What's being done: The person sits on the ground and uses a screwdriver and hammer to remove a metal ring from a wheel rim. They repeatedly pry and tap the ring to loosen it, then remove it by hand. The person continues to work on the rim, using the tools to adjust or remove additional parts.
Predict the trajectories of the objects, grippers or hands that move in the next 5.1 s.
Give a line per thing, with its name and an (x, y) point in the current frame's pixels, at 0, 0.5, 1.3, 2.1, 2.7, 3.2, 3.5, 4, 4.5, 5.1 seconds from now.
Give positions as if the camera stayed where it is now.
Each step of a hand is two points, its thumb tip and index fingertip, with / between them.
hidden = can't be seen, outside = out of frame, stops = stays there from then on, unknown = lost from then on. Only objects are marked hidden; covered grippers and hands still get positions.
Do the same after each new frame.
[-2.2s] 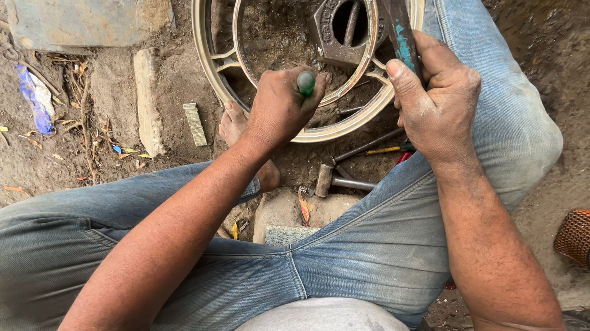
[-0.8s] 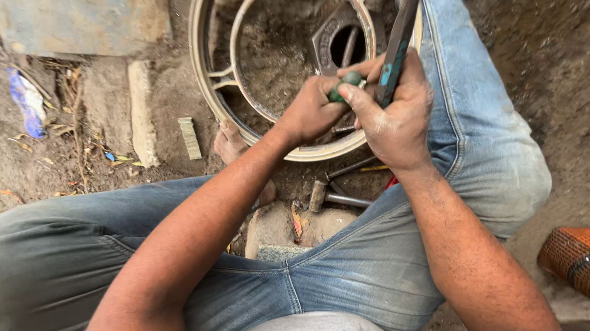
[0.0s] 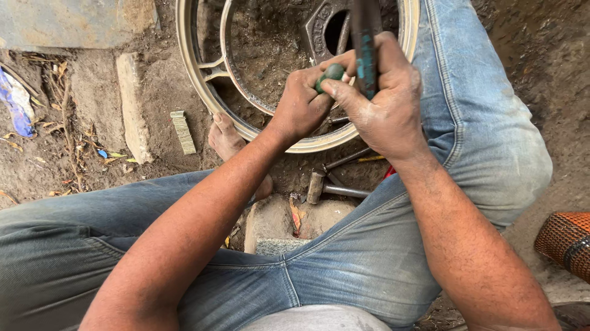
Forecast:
green-handled screwdriver: (329, 77) (305, 90) (287, 70) (283, 70) (293, 77) (298, 89) (306, 75) (311, 81) stops
flat steel bar with teal paint: (365, 48) (403, 78) (401, 32) (403, 41) (401, 44) (400, 46) (369, 49) (346, 54) (345, 56) (365, 58)
left hand: (345, 80)/(343, 85) (330, 84)/(319, 104) (318, 57)/(296, 92) (313, 57)/(293, 92) (323, 64)/(302, 97) (326, 74)/(306, 104) (334, 66)/(314, 96) (332, 74)/(339, 66) (331, 73)/(338, 64) (332, 74)/(315, 100)
right hand: (327, 83)/(350, 76) (347, 98)/(364, 97) (372, 53)/(374, 72) (375, 55)/(375, 77) (375, 56)/(376, 75) (374, 57)/(376, 78) (351, 67)/(353, 71) (323, 81)/(323, 73) (324, 82)/(323, 74) (352, 77)/(358, 62)

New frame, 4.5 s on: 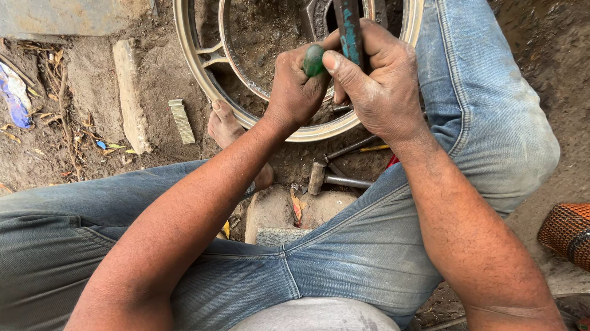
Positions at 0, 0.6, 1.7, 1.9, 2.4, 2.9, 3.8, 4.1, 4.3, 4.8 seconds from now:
green-handled screwdriver: (313, 61) (310, 65) (300, 55) (298, 55) (303, 67) (307, 66) (286, 46) (281, 42) (282, 48) (292, 48)
flat steel bar with teal paint: (349, 30) (372, 27) (391, 21) (388, 22) (395, 23) (446, 5) outside (429, 1) (427, 1) (424, 6)
left hand: (335, 53)/(341, 44) (335, 55)/(318, 83) (325, 40)/(304, 77) (324, 43)/(307, 78) (324, 48)/(308, 82) (325, 49)/(312, 80) (310, 29)/(297, 70) (308, 29)/(293, 71) (307, 32)/(293, 73) (318, 31)/(303, 72)
right hand: (327, 58)/(327, 50) (358, 48)/(364, 32) (369, 48)/(378, 61) (369, 52)/(380, 63) (371, 57)/(386, 62) (389, 36)/(404, 50) (396, 17)/(395, 44) (394, 22)/(391, 50) stops

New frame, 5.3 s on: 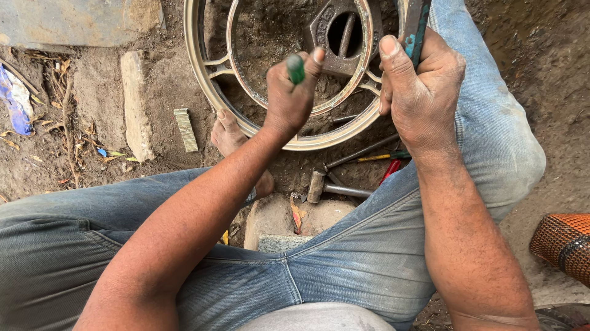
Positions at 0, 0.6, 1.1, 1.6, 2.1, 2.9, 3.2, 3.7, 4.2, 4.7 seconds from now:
green-handled screwdriver: (295, 69) (323, 66) (322, 54) (317, 59) (317, 57) (321, 77) (319, 75) (318, 73) (260, 27) (290, 63)
flat steel bar with teal paint: (415, 29) (324, 42) (329, 40) (319, 39) (320, 40) (458, 11) (425, 24) (470, 9) (394, 25) (366, 26)
left hand: (318, 52)/(302, 88) (345, 68)/(338, 79) (345, 59)/(339, 74) (340, 62)/(334, 72) (337, 63)/(329, 77) (338, 60)/(322, 90) (339, 62)/(325, 89) (335, 60)/(320, 89) (286, 17)/(275, 55) (311, 50)/(292, 82)
right hand: (387, 43)/(386, 69) (306, 74)/(319, 72) (302, 67)/(314, 58) (299, 69)/(314, 65) (300, 67)/(312, 60) (401, 62)/(398, 63) (393, 67)/(399, 76) (391, 51)/(395, 65) (375, 59)/(393, 70) (357, 62)/(377, 77)

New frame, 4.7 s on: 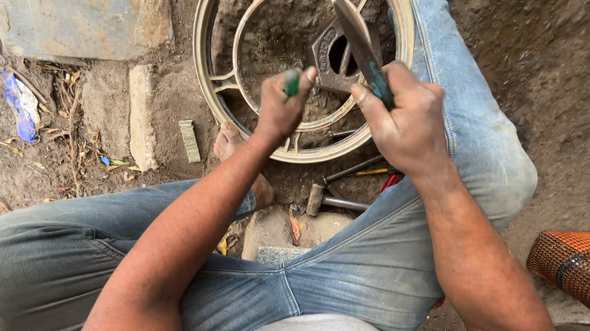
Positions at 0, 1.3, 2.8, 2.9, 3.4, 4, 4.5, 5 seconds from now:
green-handled screwdriver: (291, 83) (337, 6) (371, 27) (368, 32) (359, 42) (360, 43) (348, 44) (341, 39)
flat steel bar with teal paint: (363, 53) (387, 45) (414, 42) (410, 44) (398, 54) (398, 57) (387, 60) (383, 58)
small wire brush: (190, 141) (190, 141) (190, 141) (190, 141) (190, 141) (190, 141) (199, 125) (202, 131)
left hand: (312, 71)/(293, 100) (304, 60)/(300, 79) (188, 80)/(182, 82) (189, 88)/(180, 90) (187, 102)/(180, 102) (194, 95)/(189, 102) (196, 96)/(191, 97) (212, 106)/(211, 102)
right hand: (354, 86)/(373, 100) (357, 72)/(362, 94) (381, 62)/(382, 85) (378, 65)/(380, 88) (367, 69)/(377, 94) (365, 69)/(378, 97) (360, 75)/(374, 98) (359, 79)/(371, 95)

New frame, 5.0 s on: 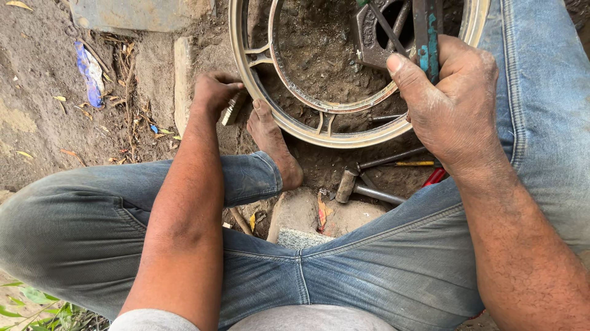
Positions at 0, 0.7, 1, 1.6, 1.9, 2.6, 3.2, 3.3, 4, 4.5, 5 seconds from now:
green-handled screwdriver: (376, 13) (355, 7) (354, 4) (350, 10) (344, 19) (450, 13) (431, 8) (423, 4) (394, 0) (396, 13) outside
flat steel bar with teal paint: (428, 37) (414, 37) (411, 37) (407, 43) (401, 47) (492, 28) (470, 28) (463, 27) (445, 30) (433, 32) (349, 162)
small wire brush: (233, 109) (239, 120) (238, 119) (239, 113) stops
left hand: (245, 83)/(244, 79) (245, 91)/(228, 84) (246, 97)/(232, 90) (249, 85)/(227, 91) (226, 89)/(217, 86) (342, 43)/(341, 46) (315, 86)/(326, 90) (320, 97)/(329, 99) (320, 91)/(320, 97) (327, 38)/(336, 42) (307, 2)/(302, 1)
right hand: (394, 63)/(408, 82) (386, 65)/(404, 86) (384, 66)/(404, 84) (383, 71)/(401, 88) (377, 75)/(395, 87) (448, 38)/(452, 68) (433, 43)/(444, 73) (428, 44)/(441, 76) (411, 56)/(433, 78) (400, 57)/(414, 78) (351, 157)/(357, 132)

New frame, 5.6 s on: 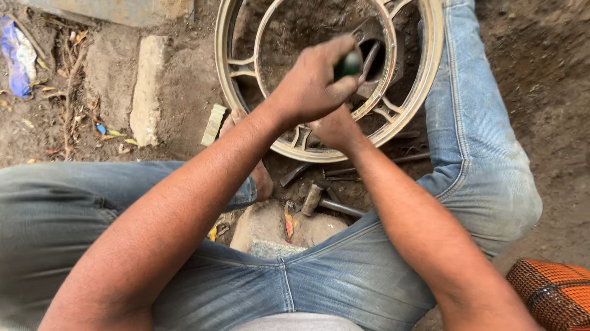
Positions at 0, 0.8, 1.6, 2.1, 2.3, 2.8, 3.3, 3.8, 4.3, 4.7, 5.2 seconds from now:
green-handled screwdriver: (348, 64) hidden (291, 34) (291, 40) (290, 31) (280, 20) (287, 27) (289, 34) (291, 33) (287, 37) (292, 35)
small dark metal ring: hidden hidden hidden (300, 101) (300, 93) (297, 85) hidden hidden hidden hidden hidden
left hand: (360, 79)/(350, 69) (343, 101)/(326, 98) (321, 26)/(293, 46) (318, 34)/(291, 53) (318, 27)/(292, 47) (310, 12)/(284, 37) (314, 19)/(287, 41) (316, 28)/(291, 47) (317, 27)/(294, 46) (314, 31)/(293, 48) (322, 28)/(297, 48)
right hand: (303, 113)/(302, 101) (258, 35)/(273, 22) (291, 104)/(293, 111) (296, 95)/(294, 97) (302, 86)/(296, 89) (299, 81)/(294, 77) (291, 92)/(295, 96) (282, 113)/(291, 113) (276, 112)/(283, 107) (283, 106)/(287, 110) (283, 113)/(294, 115)

